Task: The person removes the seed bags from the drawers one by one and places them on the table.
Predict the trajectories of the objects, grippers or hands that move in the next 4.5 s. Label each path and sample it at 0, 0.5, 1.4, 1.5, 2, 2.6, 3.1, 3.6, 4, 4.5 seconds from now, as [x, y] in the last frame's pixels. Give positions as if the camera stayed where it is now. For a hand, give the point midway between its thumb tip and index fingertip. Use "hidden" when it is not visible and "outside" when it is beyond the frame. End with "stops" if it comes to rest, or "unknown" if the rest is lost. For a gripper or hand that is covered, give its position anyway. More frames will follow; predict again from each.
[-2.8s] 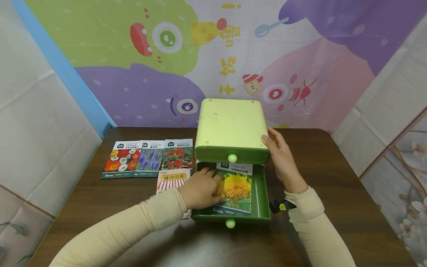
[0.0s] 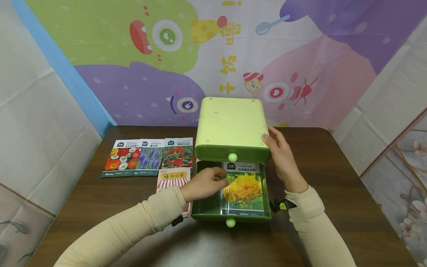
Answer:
yellow sunflower seed packet: [242, 189] [242, 189] [242, 189] [241, 188] [241, 188] [235, 186] [225, 189] [212, 194] [201, 195] [168, 175]
left hand: [226, 174] [223, 170] [223, 179] [222, 179] [221, 176] [215, 174] [207, 176] [196, 176] [187, 174] [154, 161]

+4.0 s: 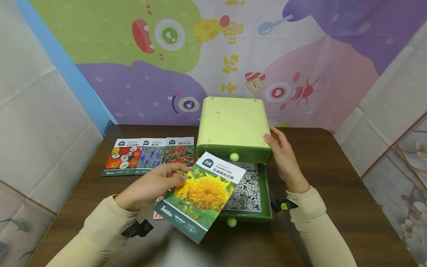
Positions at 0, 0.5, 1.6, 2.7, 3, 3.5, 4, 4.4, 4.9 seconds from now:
yellow sunflower seed packet: [203, 194] [172, 175] [136, 193] [140, 196] [140, 195] [140, 197] [140, 197] [142, 191] [142, 191]
left hand: [188, 174] [156, 160] [125, 185] [125, 189] [126, 191] [125, 193] [125, 195] [124, 183] [146, 161]

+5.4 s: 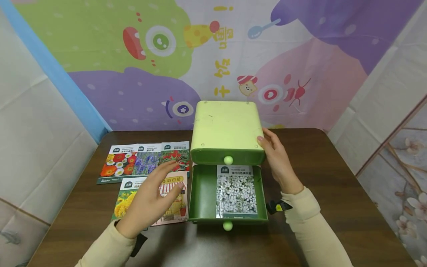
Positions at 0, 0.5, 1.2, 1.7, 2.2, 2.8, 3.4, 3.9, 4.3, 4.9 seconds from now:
left hand: [182, 171] [212, 186] [223, 191] [223, 188] [223, 185] [223, 178] [220, 171] [221, 174] [221, 178] [219, 179]

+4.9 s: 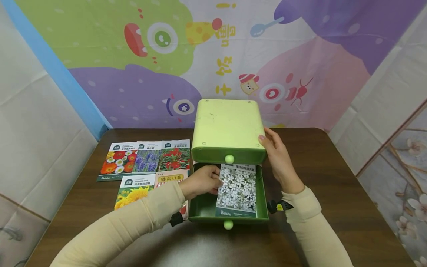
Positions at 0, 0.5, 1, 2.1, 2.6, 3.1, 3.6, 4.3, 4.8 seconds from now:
white flower seed packet: [237, 190] [235, 189] [232, 188] [220, 203] [210, 207] [170, 177] [113, 172] [88, 201] [90, 202]
left hand: [220, 178] [217, 174] [212, 177] [203, 189] [195, 188] [154, 162] [101, 161] [77, 192] unknown

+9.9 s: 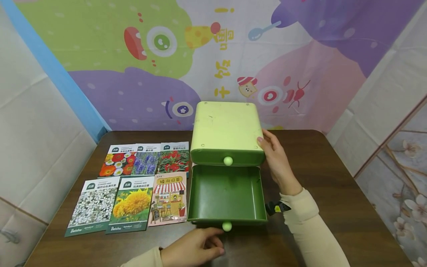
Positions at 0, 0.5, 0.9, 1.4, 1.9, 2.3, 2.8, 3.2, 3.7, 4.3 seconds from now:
green drawer with round knob: [227, 197] [227, 197] [227, 196] [227, 195] [226, 192] [225, 188] [226, 184] [225, 178] [226, 175] [226, 173]
left hand: [223, 236] [227, 236] [228, 234] [228, 226] [227, 217] [227, 209] [227, 198] [227, 188] [227, 180] [226, 177]

